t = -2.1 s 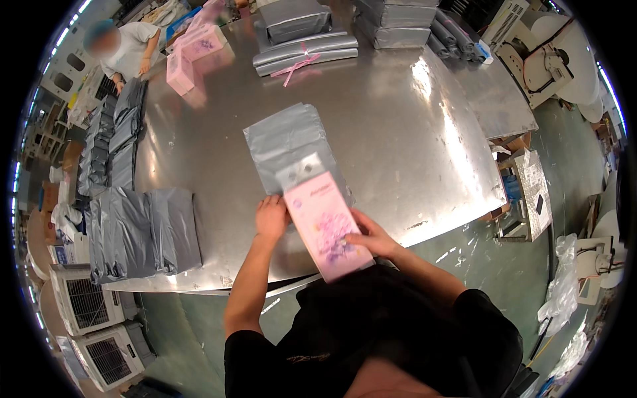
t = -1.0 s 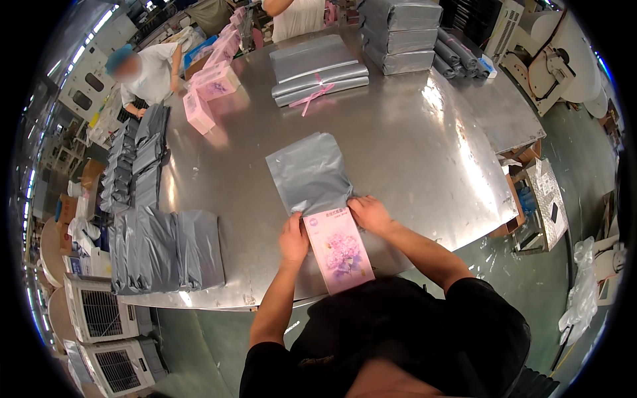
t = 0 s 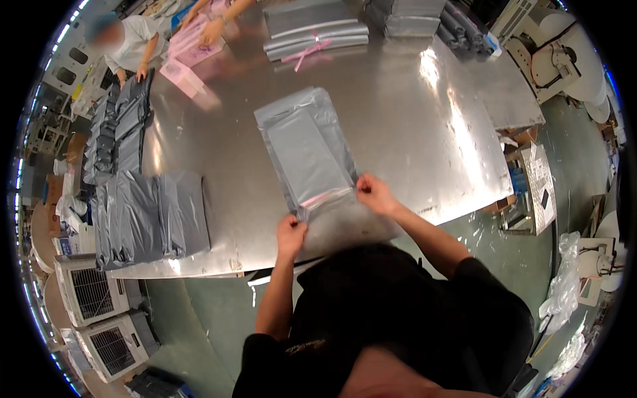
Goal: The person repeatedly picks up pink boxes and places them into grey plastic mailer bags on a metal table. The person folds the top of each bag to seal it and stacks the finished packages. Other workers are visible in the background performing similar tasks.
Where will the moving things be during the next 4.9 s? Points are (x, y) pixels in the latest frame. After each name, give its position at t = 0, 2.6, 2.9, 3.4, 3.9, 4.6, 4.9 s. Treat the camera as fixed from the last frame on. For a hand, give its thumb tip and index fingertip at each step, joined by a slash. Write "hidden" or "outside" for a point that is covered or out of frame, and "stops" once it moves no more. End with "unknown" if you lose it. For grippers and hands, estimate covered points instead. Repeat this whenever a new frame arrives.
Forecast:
grey plastic mailer bag: (307, 154) (300, 176) (224, 197) (157, 210) (153, 215) stops
pink floral box: (197, 51) (197, 51) (197, 51) (197, 51) (188, 88) (286, 130) (337, 187)
left hand: (310, 244)/(308, 244) (284, 207)/(277, 196) (223, 240)/(229, 224) (171, 228)/(173, 218) (186, 110)/(182, 104) (258, 156)/(255, 158) (322, 205)/(309, 192)
right hand: (359, 216)/(360, 211) (336, 175)/(332, 160) (244, 197)/(239, 177) (282, 160)/(284, 146) (370, 147)/(373, 130) (366, 148)/(370, 131) (356, 205)/(359, 171)

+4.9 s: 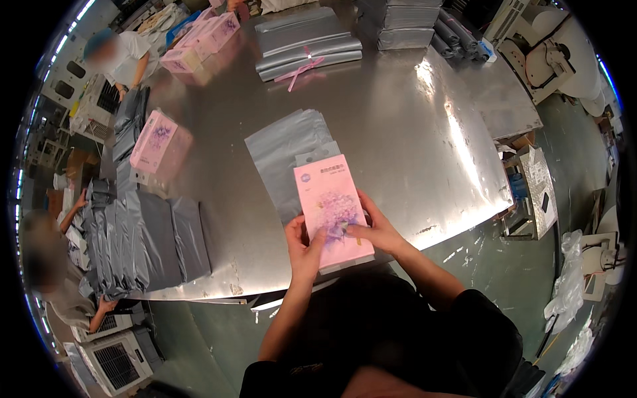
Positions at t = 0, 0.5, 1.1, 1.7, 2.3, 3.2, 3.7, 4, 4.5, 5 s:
pink floral box: (333, 212) (337, 246) (331, 252) hidden hidden hidden hidden hidden hidden hidden
grey plastic mailer bag: (286, 154) (301, 162) (298, 169) (323, 230) (311, 177) (314, 188) (307, 180) (303, 176) (306, 165) (307, 175)
left hand: (320, 229)/(306, 215) (292, 218)/(292, 209) (289, 229)/(288, 227) (309, 278)/(307, 274) (312, 241)/(308, 242) (282, 255)/(282, 241) (297, 247)/(301, 240) (271, 219)/(273, 217) (282, 199)/(286, 201) (303, 214)/(290, 202)
right hand: (353, 228)/(356, 192) (353, 261)/(355, 224) (342, 205)/(343, 201) (364, 265)/(363, 258) (327, 227)/(325, 222) (455, 270)/(452, 266) (363, 218)/(352, 216) (354, 179)/(351, 182) (334, 172)/(336, 171) (328, 178)/(335, 165)

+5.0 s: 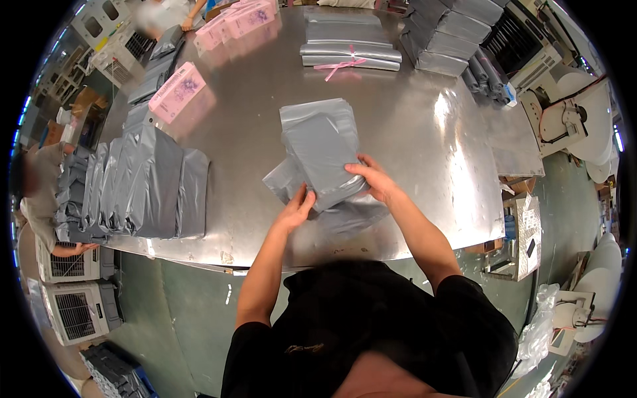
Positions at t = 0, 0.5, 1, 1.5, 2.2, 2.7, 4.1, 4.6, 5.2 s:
grey plastic mailer bag: (323, 161) (353, 133) (330, 165) (257, 159) (206, 184) stops
pink floral box: (177, 93) (177, 93) (177, 93) (177, 93) (177, 93) (177, 93) (342, 180) (378, 204) (332, 227)
grey plastic mailer bag: (333, 211) (324, 193) (321, 242) (321, 242) (325, 185) (321, 145) (344, 138) (344, 138) (326, 150)
left hand: (317, 194)/(303, 182) (334, 230)/(324, 197) (321, 187)/(305, 162) (257, 250)/(255, 245) (287, 191)/(270, 176) (256, 101)/(245, 88) (300, 181)/(317, 163) (368, 245)/(358, 197) (296, 189)/(297, 183)
right hand: (350, 164)/(355, 157) (394, 143)/(364, 147) (359, 171)/(323, 183) (263, 202)/(277, 163) (346, 184)/(357, 168) (349, 154)/(362, 133) (390, 166)/(376, 151) (393, 222)/(382, 200) (349, 251)/(354, 218)

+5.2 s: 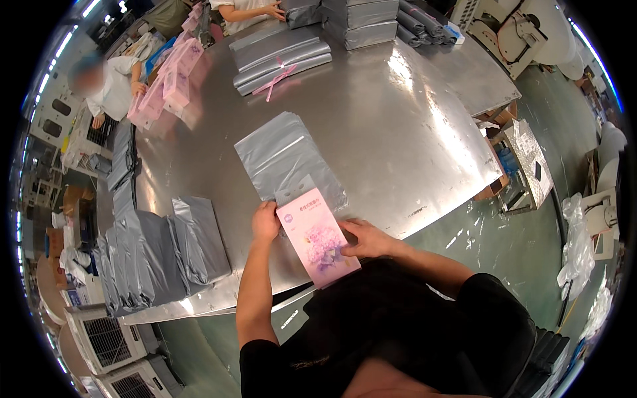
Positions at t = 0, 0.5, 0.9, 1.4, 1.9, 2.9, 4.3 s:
grey plastic mailer bag: (289, 167) (284, 159) (285, 162) (290, 185) (288, 180) (285, 186) (284, 173)
left hand: (278, 213)/(276, 207) (269, 203)/(269, 202) (280, 219)/(274, 214) (298, 245)/(293, 241) (302, 240)/(301, 240) (296, 250)/(297, 241) (277, 212)/(278, 211)
right hand: (344, 253)/(338, 220) (323, 182)/(319, 177) (326, 194)/(324, 190) (347, 226)/(346, 220) (308, 228)/(305, 222) (312, 249)/(311, 245) (316, 183)/(320, 183)

